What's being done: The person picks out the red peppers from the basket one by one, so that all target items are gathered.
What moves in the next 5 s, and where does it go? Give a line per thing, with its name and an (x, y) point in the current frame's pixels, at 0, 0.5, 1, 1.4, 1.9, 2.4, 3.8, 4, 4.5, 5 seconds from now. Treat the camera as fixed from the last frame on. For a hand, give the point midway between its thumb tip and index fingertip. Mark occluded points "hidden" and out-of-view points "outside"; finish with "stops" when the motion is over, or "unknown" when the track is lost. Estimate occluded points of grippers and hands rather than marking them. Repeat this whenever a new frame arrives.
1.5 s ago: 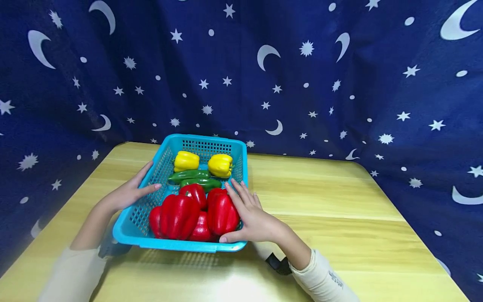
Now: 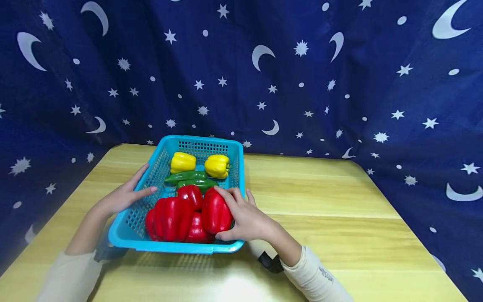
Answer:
red bell pepper: (217, 212) (224, 204) (240, 190) (248, 186) (252, 183) (260, 178) (265, 184) (265, 187) stops
right hand: (219, 213) (228, 204) (243, 191) (250, 187) (256, 185) (263, 180) (266, 185) (266, 188) stops

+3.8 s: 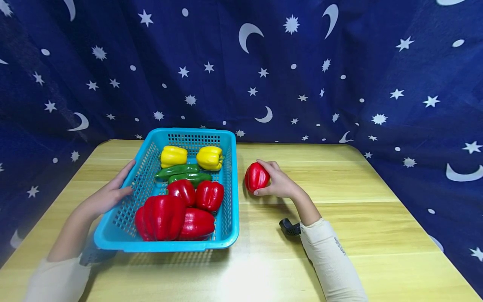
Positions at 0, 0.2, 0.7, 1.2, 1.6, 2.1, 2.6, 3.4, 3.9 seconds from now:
right hand: (260, 177) (260, 179) (259, 181) (258, 182) (258, 183) (258, 183) (256, 178) (230, 170) (203, 182)

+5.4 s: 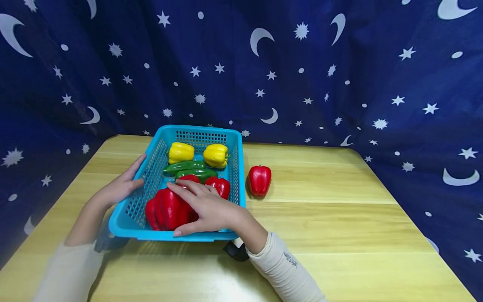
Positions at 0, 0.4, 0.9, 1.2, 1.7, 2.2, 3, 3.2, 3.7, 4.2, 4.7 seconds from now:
red bell pepper: (173, 209) (173, 207) (172, 205) (174, 202) (185, 192) (207, 183) (265, 169) (274, 167) (290, 165) (291, 172) (291, 177)
right hand: (174, 211) (171, 205) (172, 205) (174, 203) (190, 191) (211, 183) (268, 169) (278, 168) (293, 165) (295, 172) (293, 176)

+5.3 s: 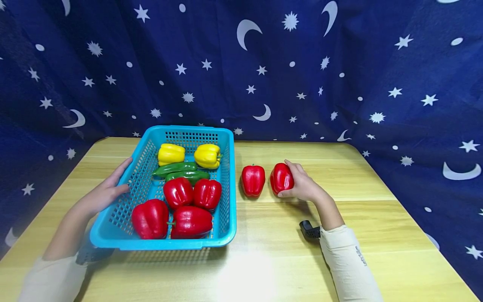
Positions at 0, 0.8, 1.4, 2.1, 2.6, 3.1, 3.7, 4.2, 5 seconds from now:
right hand: (288, 178) (290, 180) (288, 173) (272, 171) (244, 168) (217, 173) (202, 183) (206, 192) (204, 191)

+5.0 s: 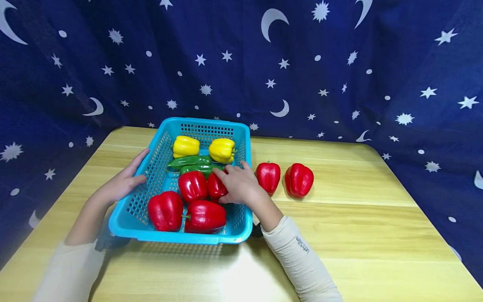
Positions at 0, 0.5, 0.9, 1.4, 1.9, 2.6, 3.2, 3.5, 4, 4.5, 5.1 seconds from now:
red bell pepper: (219, 187) (219, 187) (220, 180) (229, 175) (253, 172) (300, 176) (330, 172) (337, 174) (337, 180) (334, 185) (336, 186)
right hand: (220, 187) (219, 187) (219, 179) (230, 173) (257, 169) (303, 175) (335, 170) (342, 173) (342, 178) (338, 183) (341, 185)

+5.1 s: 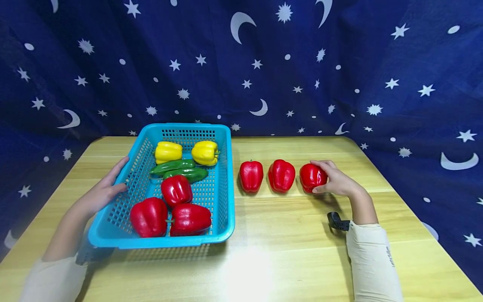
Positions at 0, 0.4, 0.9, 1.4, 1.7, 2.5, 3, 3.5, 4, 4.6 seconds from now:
right hand: (320, 177) (322, 177) (317, 168) (287, 164) (266, 167) (208, 193) (198, 210) (191, 222) stops

